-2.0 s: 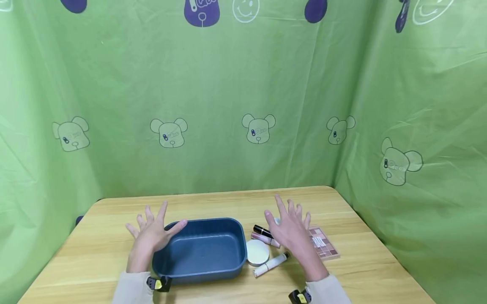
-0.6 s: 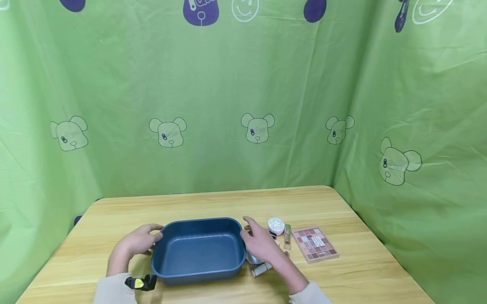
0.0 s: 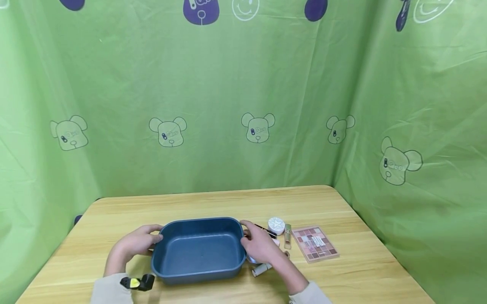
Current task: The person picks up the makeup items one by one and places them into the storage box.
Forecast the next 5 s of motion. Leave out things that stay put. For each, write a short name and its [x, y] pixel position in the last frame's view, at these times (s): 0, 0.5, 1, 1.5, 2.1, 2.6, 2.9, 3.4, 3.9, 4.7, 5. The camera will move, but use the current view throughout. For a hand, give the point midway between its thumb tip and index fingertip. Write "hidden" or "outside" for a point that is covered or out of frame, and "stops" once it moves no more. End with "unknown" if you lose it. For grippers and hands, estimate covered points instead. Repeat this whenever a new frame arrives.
right hand: [252, 227] [252, 227] [253, 226] [253, 225] [253, 225] [253, 226] [253, 226] [267, 217] [290, 208] [318, 208] [322, 214]

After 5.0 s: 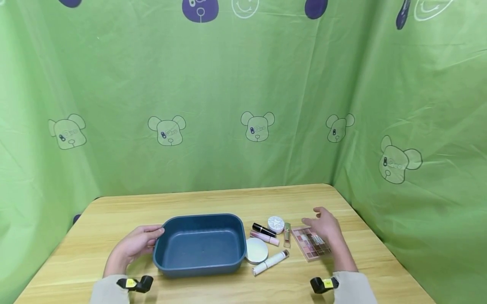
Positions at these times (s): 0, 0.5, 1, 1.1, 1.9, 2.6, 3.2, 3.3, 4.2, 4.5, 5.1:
right hand: [321, 212] [322, 221] [322, 232] [322, 232] [324, 233] [324, 230] [328, 226] [329, 224] [331, 218] [331, 223] [331, 224]

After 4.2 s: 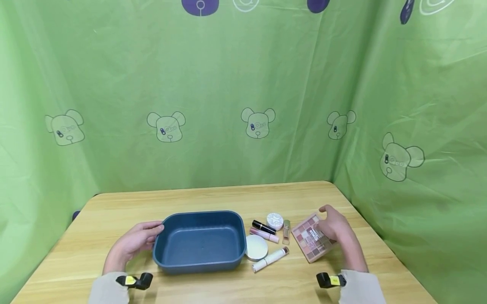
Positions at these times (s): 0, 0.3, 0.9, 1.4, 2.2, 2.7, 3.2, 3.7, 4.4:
pink eyeshadow palette: [313, 238] [312, 237] [315, 234] [314, 231] [296, 216] [280, 215] [261, 212] [244, 218] [218, 234]
right hand: [331, 216] [331, 220] [331, 222] [330, 218] [315, 205] [298, 201] [278, 198] [261, 201] [235, 222]

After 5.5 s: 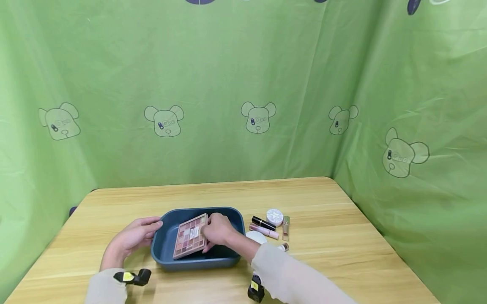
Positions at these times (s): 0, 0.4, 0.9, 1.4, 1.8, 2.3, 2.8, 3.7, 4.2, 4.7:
pink eyeshadow palette: [190, 236] [186, 239] [182, 240] stops
right hand: [215, 229] [213, 234] [209, 236] [210, 238] [210, 240] [211, 242] [212, 243] [218, 226] [233, 214] [250, 202]

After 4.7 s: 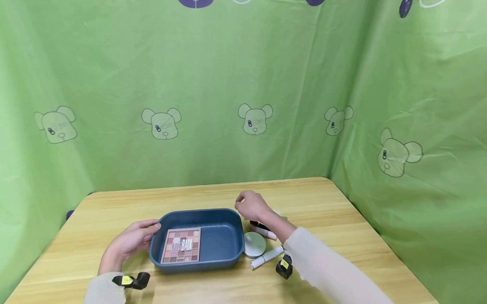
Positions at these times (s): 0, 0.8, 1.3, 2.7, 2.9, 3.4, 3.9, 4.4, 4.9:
right hand: [248, 203] [267, 218] [273, 225] [260, 236] [260, 238] [260, 241] [259, 238] [262, 237] [264, 234]

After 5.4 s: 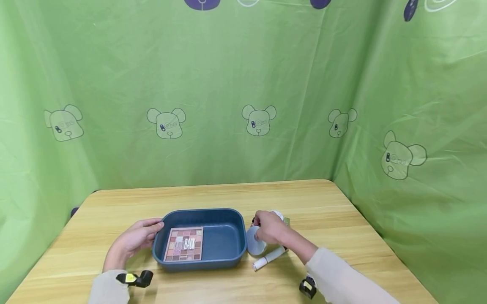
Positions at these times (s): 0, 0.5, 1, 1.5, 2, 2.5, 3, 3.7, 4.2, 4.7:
large round pale compact: [256, 241] [256, 240] [257, 236] [259, 226] [258, 213] [246, 214] [236, 229] [224, 243] [220, 245] [215, 245]
right hand: [269, 231] [269, 230] [268, 226] [269, 216] [269, 203] [257, 204] [247, 217] [234, 232] [231, 233] [227, 233]

